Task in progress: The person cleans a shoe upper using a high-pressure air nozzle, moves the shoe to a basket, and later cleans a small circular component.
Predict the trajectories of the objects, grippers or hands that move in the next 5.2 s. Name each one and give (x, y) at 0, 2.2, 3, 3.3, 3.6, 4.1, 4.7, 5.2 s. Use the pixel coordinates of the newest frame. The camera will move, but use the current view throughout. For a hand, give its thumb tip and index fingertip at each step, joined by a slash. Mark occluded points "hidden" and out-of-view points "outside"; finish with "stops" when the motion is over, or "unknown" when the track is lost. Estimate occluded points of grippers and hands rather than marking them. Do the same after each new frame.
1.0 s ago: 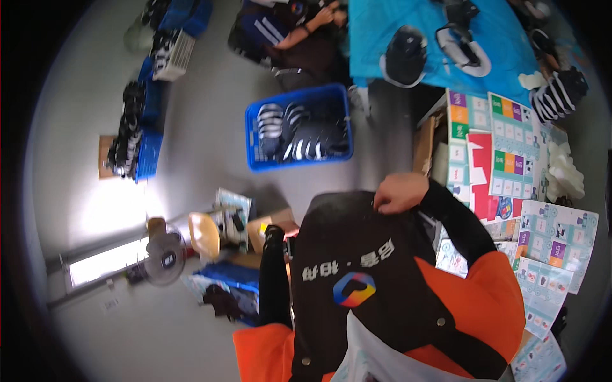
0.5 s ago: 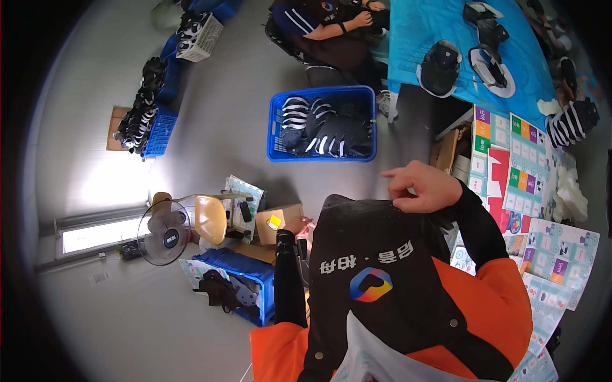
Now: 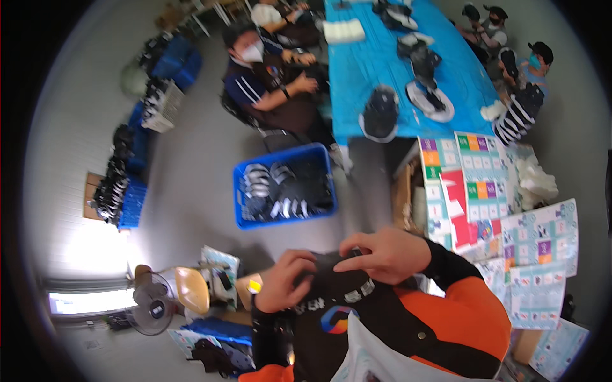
left hand: (310, 279)/(314, 270) (264, 293)/(265, 301) (262, 255)/(259, 250) (265, 262)/(257, 250) (259, 238)/(261, 224) (305, 233)/(310, 218) (302, 249)/(281, 239) (280, 269)/(292, 255)
right hand: (371, 268)/(342, 264) (283, 266)/(292, 267) (249, 283)/(238, 265) (256, 285)/(257, 276) (277, 252)/(268, 236) (300, 237)/(301, 238) (289, 250)/(300, 262) (275, 273)/(282, 282)

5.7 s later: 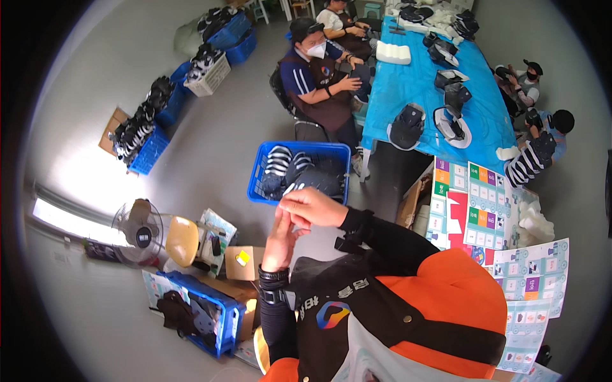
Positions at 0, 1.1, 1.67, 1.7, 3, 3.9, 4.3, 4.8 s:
left hand: (283, 212)/(296, 206) (283, 229)/(298, 220) (279, 227)/(267, 207) (281, 227)/(262, 208) (277, 231)/(290, 210) (278, 230)/(281, 209) (280, 234)/(259, 218) (279, 233)/(271, 211)
right hand: (284, 204)/(287, 220) (282, 231)/(287, 235) (275, 235)/(277, 231) (274, 236)/(276, 231) (274, 223)/(281, 237) (278, 237)/(273, 241) (277, 233)/(278, 235) (273, 234)/(275, 244)

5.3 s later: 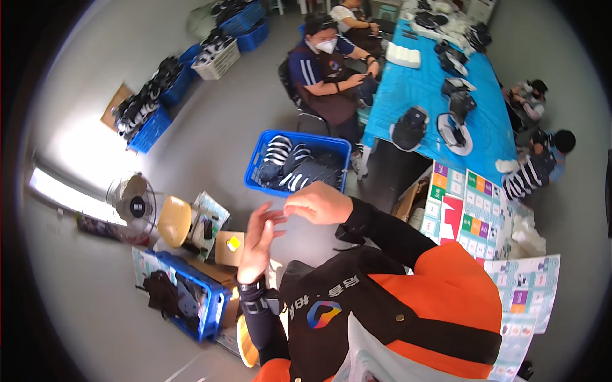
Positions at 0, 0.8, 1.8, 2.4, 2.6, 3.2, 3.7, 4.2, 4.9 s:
left hand: (270, 222)/(271, 205) (222, 270)/(213, 257) (239, 254)/(242, 261) (288, 238)/(279, 225) (287, 227)/(277, 211) (255, 234)/(251, 232) (241, 245)/(240, 245) (294, 220)/(280, 211) (320, 200)/(316, 192)
right hand: (291, 212)/(292, 211) (332, 177)/(314, 183) (350, 168)/(365, 169) (307, 197)/(299, 182) (307, 200)/(297, 181) (352, 200)/(367, 191) (329, 179)/(315, 149) (307, 215)/(304, 211) (428, 175)/(425, 166)

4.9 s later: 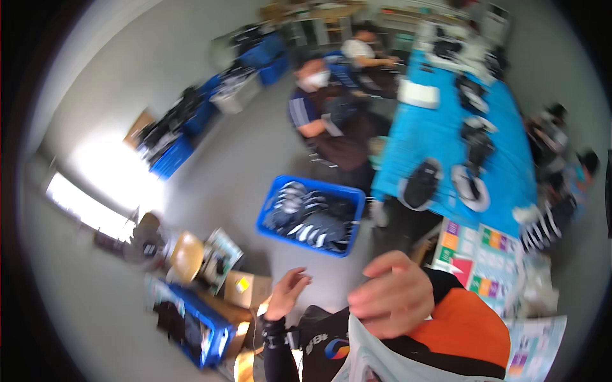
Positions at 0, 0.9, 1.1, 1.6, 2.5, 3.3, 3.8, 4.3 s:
left hand: (305, 281)/(303, 270) (205, 293)/(219, 300) (220, 293)/(232, 295) (268, 294)/(273, 285) (235, 302)/(240, 295) (229, 269)/(240, 265) (227, 230)/(240, 223) (235, 235)/(242, 228)
right hand: (374, 324)/(363, 325) (383, 276)/(369, 247) (325, 260)/(337, 232) (419, 232)/(410, 233) (313, 285)/(311, 287) (214, 273)/(222, 275) (217, 237)/(223, 243) (225, 233)/(226, 237)

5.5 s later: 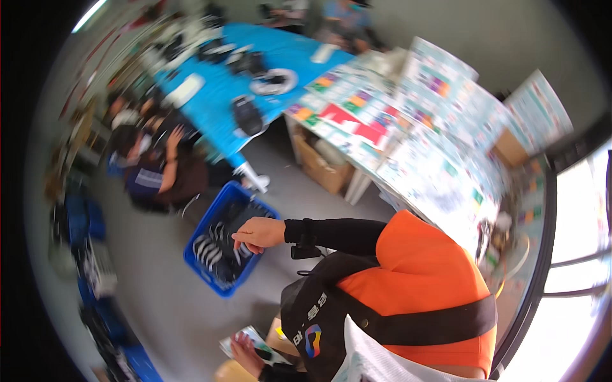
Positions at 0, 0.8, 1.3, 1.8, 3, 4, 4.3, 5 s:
printed paper sheet with green, orange and purple squares: (351, 94) (351, 94) (351, 94) (351, 94) (351, 98) (360, 80) (353, 91) (360, 97)
left hand: (237, 341)/(236, 335) (303, 196)/(306, 197) (290, 223)/(294, 225) (292, 202)/(296, 204) (349, 112)/(352, 116) (361, 82)/(363, 88) (355, 84)/(356, 88) (383, 128)/(383, 131)
right hand: (235, 237)/(243, 249) (397, 295)/(388, 296) (383, 307)/(379, 308) (408, 250)/(404, 254) (396, 275)/(391, 277) (404, 248)/(399, 251) (401, 245)/(396, 249) (361, 271)/(360, 274)

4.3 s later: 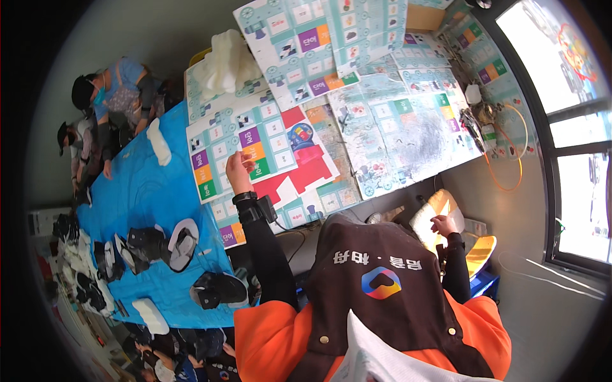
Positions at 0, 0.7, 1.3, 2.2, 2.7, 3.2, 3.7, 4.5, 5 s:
printed paper sheet with green, orange and purple squares: (239, 151) (253, 147) (253, 147) (253, 147) (253, 147) hidden hidden hidden hidden
white looped blind pull cord: (545, 280) (545, 280) (545, 280) (545, 280) (545, 280) (545, 280) (545, 280) (578, 277) (571, 261)
left hand: (236, 153)/(243, 154) (318, 154)/(319, 155) (367, 159)/(367, 161) (403, 179)/(401, 162) (423, 185)/(420, 178) (421, 174)/(418, 171) (414, 167)/(412, 166) (447, 213)/(444, 211) (441, 206)/(438, 205)
right hand: (433, 219)/(431, 222) (422, 256)/(422, 255) (409, 288)/(405, 289) (438, 290)/(434, 289) (409, 300)/(405, 297) (446, 283)/(442, 282) (540, 294)/(538, 295) (571, 279)/(570, 277) (559, 265)/(559, 265)

